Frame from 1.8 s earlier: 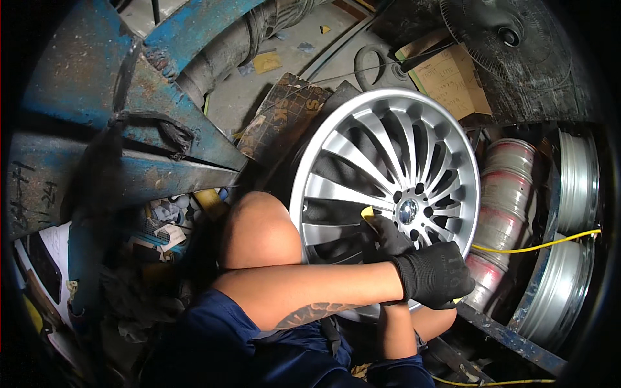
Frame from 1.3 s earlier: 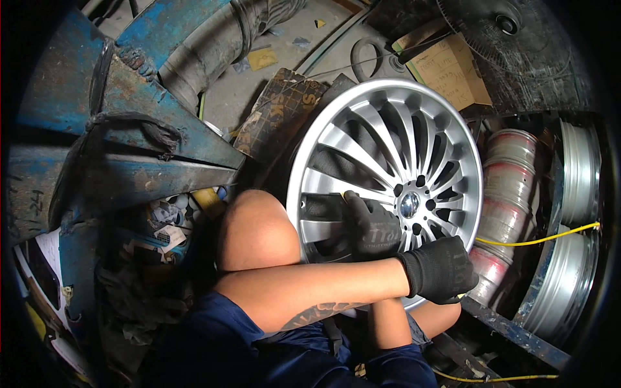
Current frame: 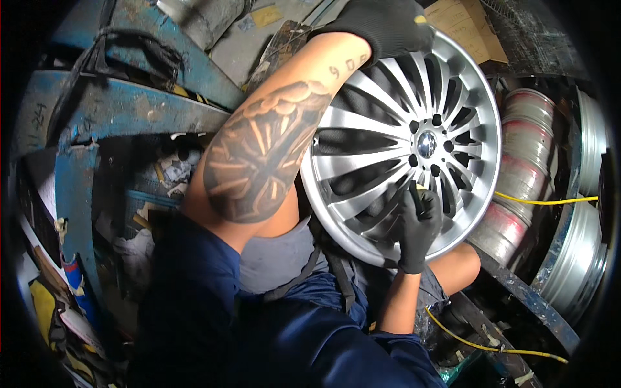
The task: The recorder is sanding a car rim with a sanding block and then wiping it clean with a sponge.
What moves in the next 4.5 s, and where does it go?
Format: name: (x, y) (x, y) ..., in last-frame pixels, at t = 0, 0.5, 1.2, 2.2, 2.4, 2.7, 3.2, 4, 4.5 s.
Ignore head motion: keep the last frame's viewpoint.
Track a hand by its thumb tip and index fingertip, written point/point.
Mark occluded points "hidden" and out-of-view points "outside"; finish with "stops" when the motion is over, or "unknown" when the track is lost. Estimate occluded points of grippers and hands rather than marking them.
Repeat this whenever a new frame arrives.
silver multi-spoke car rim: (403, 145) (403, 145) (400, 141) (395, 139) (397, 139) (401, 140) (398, 139) (412, 145) (431, 154)
yellow sanding pad: (419, 191) (369, 158) (379, 172) (355, 181) (355, 176) (357, 174) (358, 176) (487, 170) (478, 170)
small yellow sanding piece: (420, 19) (464, 71) hidden (460, 90) hidden hidden hidden (427, 94) (407, 112)
left hand: (431, 24)/(404, 11) (460, 80)/(449, 65) (456, 93)/(450, 78) (452, 99)/(445, 87) (453, 102)/(448, 95) (452, 100)/(443, 94) (451, 105)/(443, 98) (429, 109)/(415, 93) (414, 130)/(404, 110)
right hand: (402, 193)/(410, 193) (343, 169)/(377, 164) (366, 179)/(378, 170) (349, 201)/(349, 184) (346, 198)/(348, 179) (352, 196)/(349, 184) (350, 196)/(346, 181) (472, 176)/(482, 164) (454, 185)/(465, 179)

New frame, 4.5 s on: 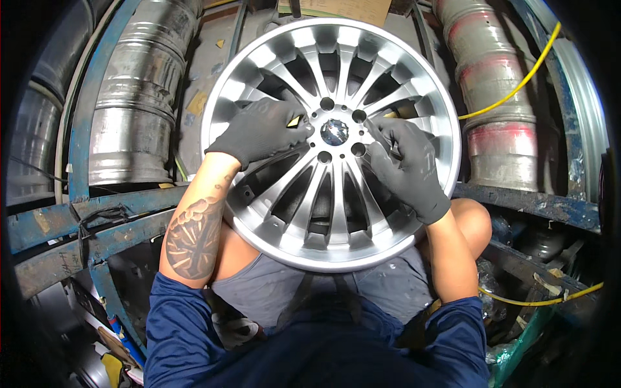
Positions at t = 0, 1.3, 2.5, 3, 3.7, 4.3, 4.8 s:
silver multi-spoke car rim: (332, 142) (327, 141) (309, 144) stops
yellow sanding pad: (388, 118) (370, 168) (322, 174) (315, 180) (317, 170) (312, 177) (312, 179)
small yellow sanding piece: (294, 121) (281, 153) hidden hidden hidden hidden hidden
left hand: (308, 132)/(295, 120) (299, 168)/(286, 147) (286, 188)/(270, 176) (282, 189)/(269, 180) (286, 182)/(270, 176) (287, 180)/(268, 175) (278, 171)/(263, 172)
right hand: (372, 153)/(377, 140) (375, 178)/(369, 157) (325, 182)/(312, 157) (323, 188)/(308, 161) (328, 182)/(314, 161) (327, 182)/(310, 161) (328, 186)/(309, 165)

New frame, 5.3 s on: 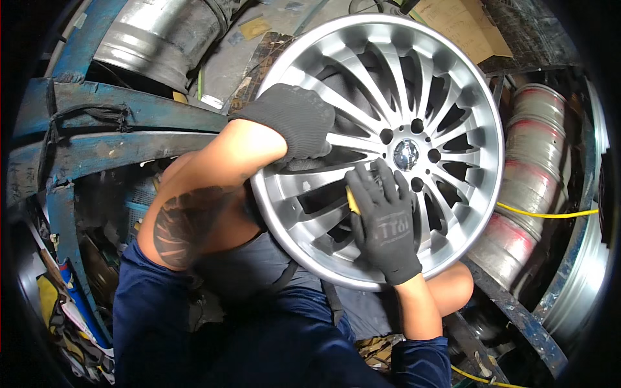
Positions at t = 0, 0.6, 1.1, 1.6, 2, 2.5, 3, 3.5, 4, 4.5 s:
silver multi-spoke car rim: (377, 152) (388, 154) (387, 162) (392, 160) (390, 163) (391, 158) (401, 159) (405, 164) (402, 170) (405, 174)
yellow sanding pad: (352, 200) (344, 218) (337, 231) (330, 250) (329, 253) (327, 257) (310, 260) (316, 275) (293, 276) (297, 279)
small yellow sanding piece: hidden hidden hidden (354, 130) (361, 145) (369, 165) (376, 184) hidden hidden hidden
left hand: (324, 147)/(312, 130) (328, 146)/(336, 129) (336, 148)/(341, 128) (359, 152)/(348, 130) (372, 181)/(358, 159) (367, 188)/(361, 163) (373, 199)/(392, 167) (335, 230)/(369, 203) (338, 220)/(374, 195) (343, 229)/(380, 204)
right hand: (357, 215)/(354, 174) (425, 190)/(424, 169) (344, 242)/(343, 210) (343, 256)/(338, 230) (392, 232)/(396, 217) (336, 266)/(342, 251) (318, 270)/(324, 262) (321, 286)/(332, 278) (302, 285)/(301, 269) (306, 296)/(297, 276)

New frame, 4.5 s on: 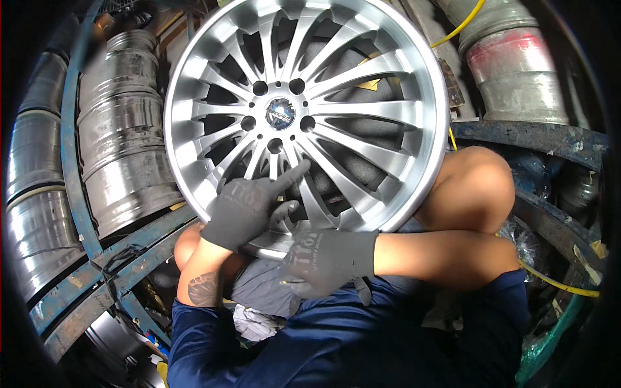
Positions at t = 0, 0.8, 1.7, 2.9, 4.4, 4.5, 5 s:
silver multi-spoke car rim: (305, 121) (316, 111) (314, 117) (314, 120) (301, 114) (303, 112) (298, 115)
yellow sanding pad: (265, 277) (229, 283) (229, 245) hidden (216, 213) (219, 206) (223, 212)
small yellow sanding piece: hidden hidden (312, 183) (323, 177) hidden hidden hidden
left hand: (294, 212)/(305, 167) (342, 200)/(335, 161) (323, 181)/(314, 148) (329, 171)/(326, 130) (332, 136)/(316, 111) (327, 124)/(313, 107) (345, 114)/(334, 105)
right hand: (297, 287)/(286, 272) (253, 286)/(254, 273) (253, 248)/(251, 236) (243, 241)/(240, 231) (247, 221)/(239, 206) (248, 217)/(240, 202) (249, 223)/(239, 206)

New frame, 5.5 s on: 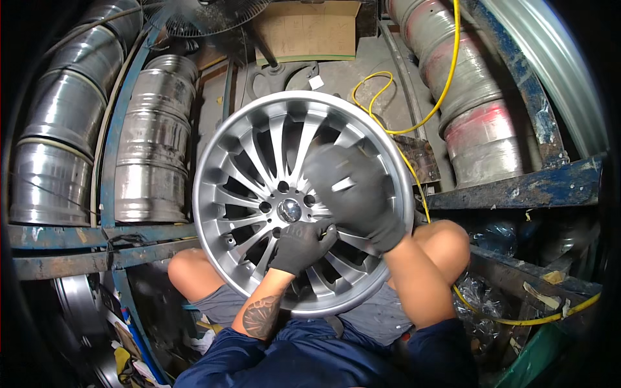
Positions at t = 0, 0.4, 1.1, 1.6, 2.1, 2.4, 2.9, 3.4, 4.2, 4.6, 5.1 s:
silver multi-spoke car rim: (302, 204) (300, 207) (299, 207) (297, 207) (301, 206) (303, 206) (302, 207) (292, 207) (280, 207) (279, 207) (276, 209)
grey sanding sponge sheet: (335, 175) (413, 157) (370, 172) (392, 172) (426, 154) (420, 155) (376, 175) (332, 185) (302, 207) (288, 218) (320, 256)
left hand: (333, 229)/(331, 218) (334, 237)/(329, 216) (383, 232)/(369, 235) (327, 224)/(320, 196) (363, 203)/(365, 176) (374, 198)/(380, 176) (324, 220)/(334, 193) (268, 218)/(280, 211) (286, 227)/(297, 220) (292, 228)/(302, 217) (307, 261)/(315, 250)
right hand: (312, 181)/(313, 168) (413, 152)/(403, 145) (352, 179)/(357, 166) (379, 170)/(371, 161) (429, 145)/(414, 139) (419, 144)/(407, 140) (368, 178)/(376, 168) (338, 181)/(343, 168) (308, 218)/(307, 207) (291, 224)/(288, 216) (308, 192)/(302, 167)

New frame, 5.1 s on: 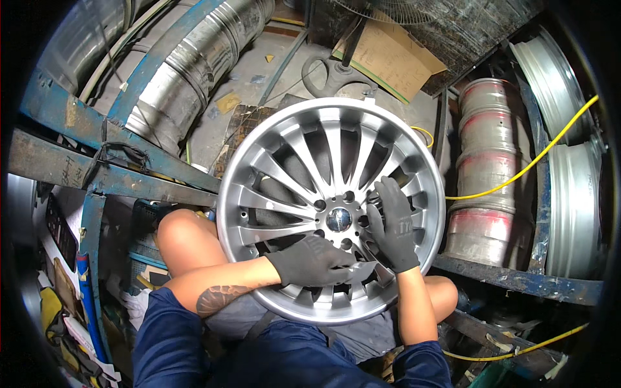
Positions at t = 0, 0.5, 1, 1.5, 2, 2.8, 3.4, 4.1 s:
silver multi-spoke car rim: (331, 210) (329, 210) (326, 209) (325, 212) (323, 212) (324, 211) (322, 212) (313, 211)
grey sanding sponge sheet: (360, 272) (352, 287) (344, 289) (333, 282) (338, 280) (351, 243) (352, 255) (363, 255)
left hand: (348, 273)/(353, 264) (348, 295)/(343, 288) (344, 289)/(342, 282) (326, 285)/(321, 278) (327, 289)/(333, 278) (346, 248)/(343, 241) (349, 262)/(342, 252) (354, 263)/(353, 252)
right hand: (370, 211)/(377, 187) (384, 181)/(397, 155) (356, 217)/(370, 190) (354, 188)/(375, 159) (360, 168)/(372, 146) (332, 153)/(341, 128) (339, 161)/(335, 135) (300, 166)/(299, 139)

